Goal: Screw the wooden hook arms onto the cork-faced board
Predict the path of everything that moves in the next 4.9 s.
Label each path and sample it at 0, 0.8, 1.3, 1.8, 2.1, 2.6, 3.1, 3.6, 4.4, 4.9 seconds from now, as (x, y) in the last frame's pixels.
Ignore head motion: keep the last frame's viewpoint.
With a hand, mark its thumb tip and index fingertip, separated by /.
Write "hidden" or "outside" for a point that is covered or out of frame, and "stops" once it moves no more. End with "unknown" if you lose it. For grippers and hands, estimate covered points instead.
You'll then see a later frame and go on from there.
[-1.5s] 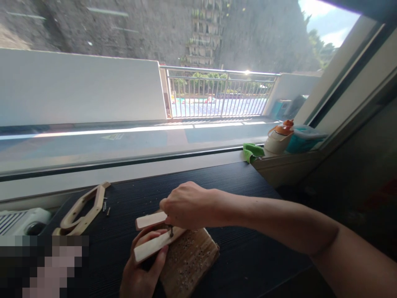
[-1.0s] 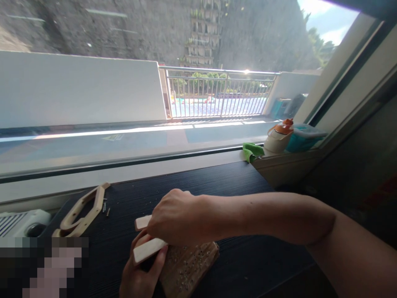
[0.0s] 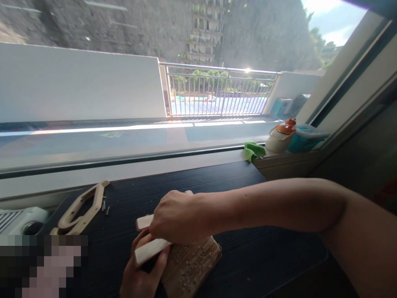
wooden hook arm: (153, 249) (152, 249) (156, 246) (160, 245) (158, 245) (158, 245) (159, 244) (159, 245) (148, 252) (156, 245)
right hand: (164, 231)/(171, 235) (170, 234)/(173, 238) (169, 228)/(175, 232) (169, 226)/(173, 228) (162, 229)/(162, 231) (161, 228)/(161, 231) (165, 226)/(166, 229) (172, 223)/(177, 227) (166, 239)/(172, 243) (159, 230)/(161, 231)

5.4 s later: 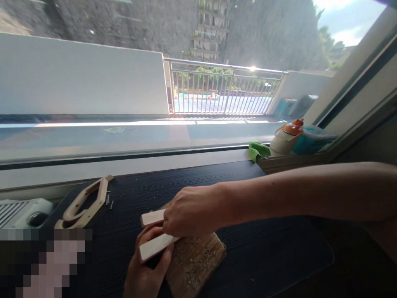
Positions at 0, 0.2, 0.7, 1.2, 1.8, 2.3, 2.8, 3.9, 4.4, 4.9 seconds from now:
wooden hook arm: (158, 245) (156, 246) (155, 247) (149, 248) (151, 250) (159, 245) (170, 240) (182, 228) (183, 232) (159, 241)
left hand: (169, 242)/(162, 229) (168, 242)/(161, 229) (168, 242)/(161, 229) (167, 242)/(159, 233) (167, 243)/(159, 231) (168, 242)/(161, 229) (168, 244)/(168, 238) (174, 230)/(172, 233) (174, 235)/(172, 236) (165, 239)/(158, 223)
right hand: (174, 231)/(178, 234) (172, 230)/(178, 233) (170, 230)/(173, 235) (168, 237)/(174, 239) (169, 234)/(170, 238) (173, 229)/(176, 233) (161, 235)/(161, 227) (161, 206)/(174, 209) (170, 221)/(169, 224) (167, 227)/(164, 225)

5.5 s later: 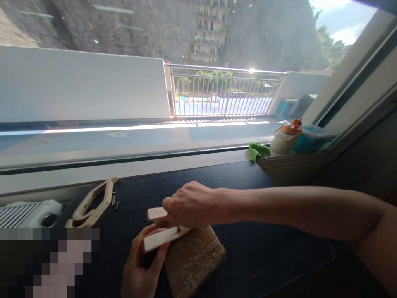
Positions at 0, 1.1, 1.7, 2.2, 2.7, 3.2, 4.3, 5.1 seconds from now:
black-handled screwdriver: (179, 227) hidden hidden hidden hidden hidden (194, 204) (194, 211)
wooden hook arm: (167, 236) (159, 242) (163, 240) (164, 241) (160, 243) (167, 237) (173, 232) (173, 233)
left hand: (164, 241)/(155, 228) (166, 245)/(156, 235) (166, 246)/(156, 236) (166, 246)/(157, 237) (165, 246)/(156, 236) (167, 245)/(157, 235) (167, 240)/(160, 232) (166, 242)/(161, 231)
right hand: (166, 218)/(174, 214) (176, 228)/(183, 230) (175, 226)/(175, 228) (180, 221)/(187, 227) (172, 228)/(173, 231) (177, 223)/(176, 220) (202, 211)/(197, 207) (202, 209)/(200, 212)

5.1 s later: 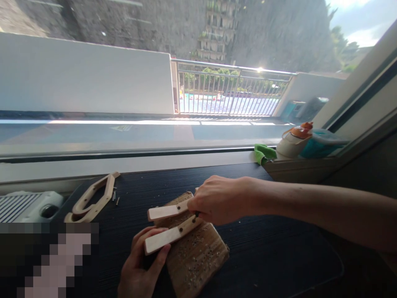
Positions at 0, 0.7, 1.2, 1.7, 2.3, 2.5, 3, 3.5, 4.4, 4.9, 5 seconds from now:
right hand: (205, 213)/(202, 215) (207, 217)/(208, 224) (207, 217)/(209, 221) (207, 215)/(207, 220) (201, 212)/(203, 212) (196, 210)/(195, 212) (196, 211)/(195, 208) (202, 205)/(206, 207) (188, 202)/(198, 200) (195, 203)/(200, 205) (195, 202)/(200, 204)

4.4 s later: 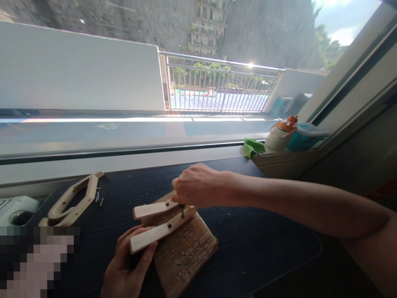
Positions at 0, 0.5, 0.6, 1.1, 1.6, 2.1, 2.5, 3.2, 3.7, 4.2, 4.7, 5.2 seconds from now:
right hand: (175, 197)/(186, 195) (183, 199)/(188, 200) (182, 197)/(189, 199) (183, 203)/(185, 209) (179, 203)/(182, 203) (187, 198)/(190, 203) (189, 204)/(192, 213) (185, 206)/(188, 212) (176, 205)/(184, 202) (178, 203)/(182, 206) (188, 206)/(189, 211) (179, 204)/(186, 202)

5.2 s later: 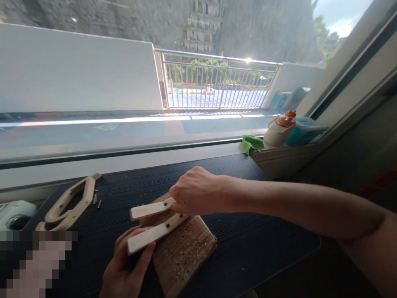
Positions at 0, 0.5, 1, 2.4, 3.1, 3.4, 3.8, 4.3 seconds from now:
black-handled screwdriver: (181, 214) (181, 207) (182, 211) (182, 213) (182, 187) (216, 191) (232, 199) (191, 184)
cork-faced board: (180, 248) (180, 248) (180, 248) (180, 248) (180, 248) (186, 238) (184, 229) (178, 220)
wooden hook arm: (159, 232) (159, 230) (160, 230) (160, 231) (162, 230) (169, 235) (177, 231) (184, 229)
left hand: (151, 242)/(145, 231) (150, 243)/(145, 232) (150, 242)/(144, 231) (150, 243)/(144, 232) (151, 251)/(144, 237) (142, 225)/(137, 207) (180, 198)/(181, 201) (161, 212)/(165, 205)
right hand: (175, 204)/(182, 202) (182, 201)/(187, 206) (183, 204)/(186, 211) (173, 202)/(180, 200) (177, 187)/(182, 188) (213, 187)/(212, 189) (235, 193)/(234, 194) (184, 188)/(183, 186)

